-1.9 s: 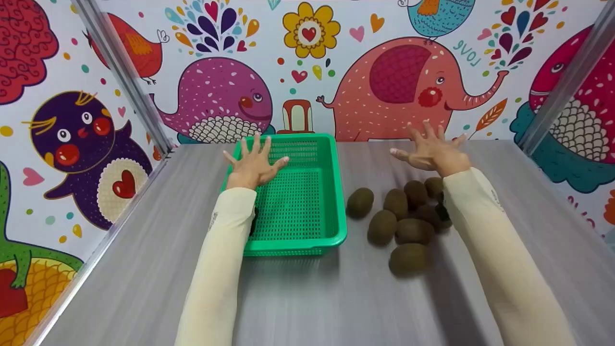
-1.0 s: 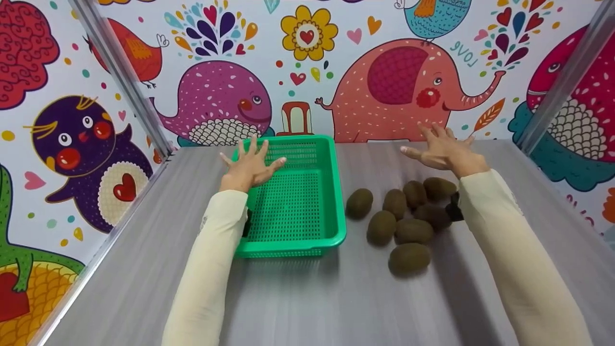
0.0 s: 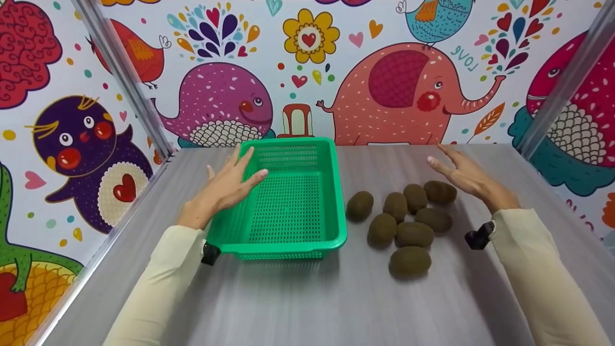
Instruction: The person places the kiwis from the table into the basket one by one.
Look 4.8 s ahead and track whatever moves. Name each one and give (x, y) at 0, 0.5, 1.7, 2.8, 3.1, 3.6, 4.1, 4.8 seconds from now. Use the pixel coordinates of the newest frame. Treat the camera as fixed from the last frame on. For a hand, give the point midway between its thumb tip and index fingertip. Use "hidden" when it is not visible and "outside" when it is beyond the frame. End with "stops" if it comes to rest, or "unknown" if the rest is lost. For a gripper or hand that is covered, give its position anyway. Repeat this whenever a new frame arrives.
brown kiwi: (440, 192) (440, 192) (440, 192) (437, 191) (439, 182) (431, 165) (408, 149) (370, 140)
left hand: (259, 164) (234, 180) (215, 200) (219, 213) stops
right hand: (433, 155) (446, 166) (449, 187) (441, 193) (442, 182) (435, 163) (411, 147) (373, 139)

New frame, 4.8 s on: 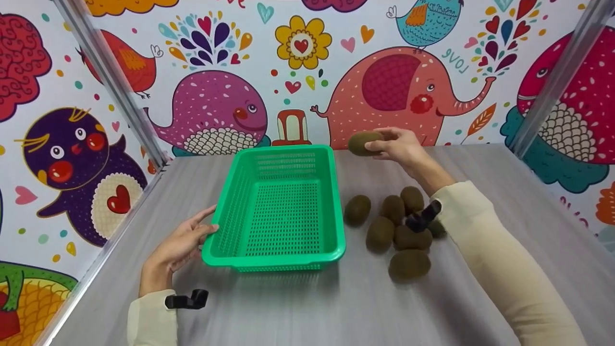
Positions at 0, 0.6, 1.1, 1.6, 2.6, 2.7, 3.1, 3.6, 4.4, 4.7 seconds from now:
brown kiwi: (366, 144) (338, 150) (316, 156) (301, 158) (296, 175) (297, 177) (300, 182) (309, 187) stops
right hand: (368, 143) (338, 150) (318, 156) (303, 158) (300, 173) (301, 174) (304, 179) (304, 174) (299, 161) (311, 162)

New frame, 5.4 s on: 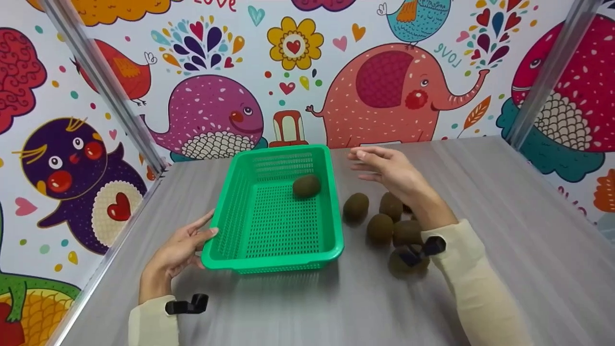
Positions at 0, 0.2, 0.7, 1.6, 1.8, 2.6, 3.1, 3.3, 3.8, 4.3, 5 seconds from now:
brown kiwi: (429, 216) (429, 216) (429, 216) (429, 216) (429, 216) (429, 216) (429, 216) (429, 217) (429, 216) (431, 208) (428, 189)
right hand: (352, 158) (367, 159) (403, 168) (444, 182) (445, 187) (440, 205) (435, 215) (433, 217) (431, 217) (433, 209) (432, 190)

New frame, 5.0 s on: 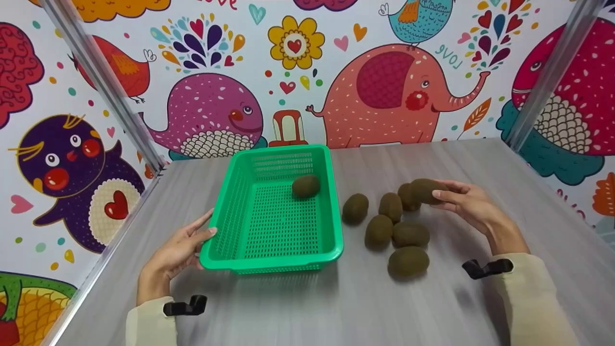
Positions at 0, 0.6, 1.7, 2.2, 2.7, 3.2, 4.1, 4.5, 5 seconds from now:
brown kiwi: (429, 191) (410, 189) (361, 171) (332, 165) (309, 169) (291, 170) (269, 182) (268, 188) (267, 191)
right hand: (431, 192) (413, 190) (364, 172) (334, 166) (309, 168) (291, 171) (274, 180) (274, 186) (274, 190)

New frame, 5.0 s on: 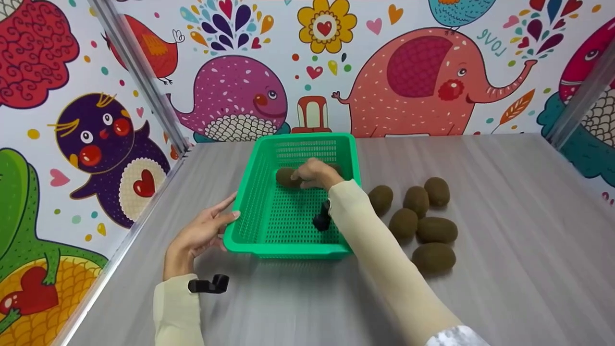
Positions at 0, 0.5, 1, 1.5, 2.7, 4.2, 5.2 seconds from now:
right hand: (296, 177) (295, 168) (297, 151) (320, 149) (401, 164) (436, 169) (441, 181)

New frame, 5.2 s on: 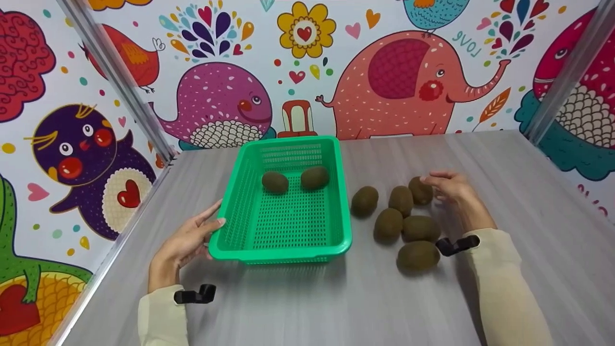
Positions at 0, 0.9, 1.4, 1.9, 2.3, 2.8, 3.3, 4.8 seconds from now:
brown kiwi: (421, 190) (421, 190) (424, 189) (423, 181) (415, 175) (399, 171) (384, 169) (338, 154)
right hand: (424, 180) (421, 192) (426, 191) (425, 178) (416, 171) (402, 166) (389, 162) (342, 149)

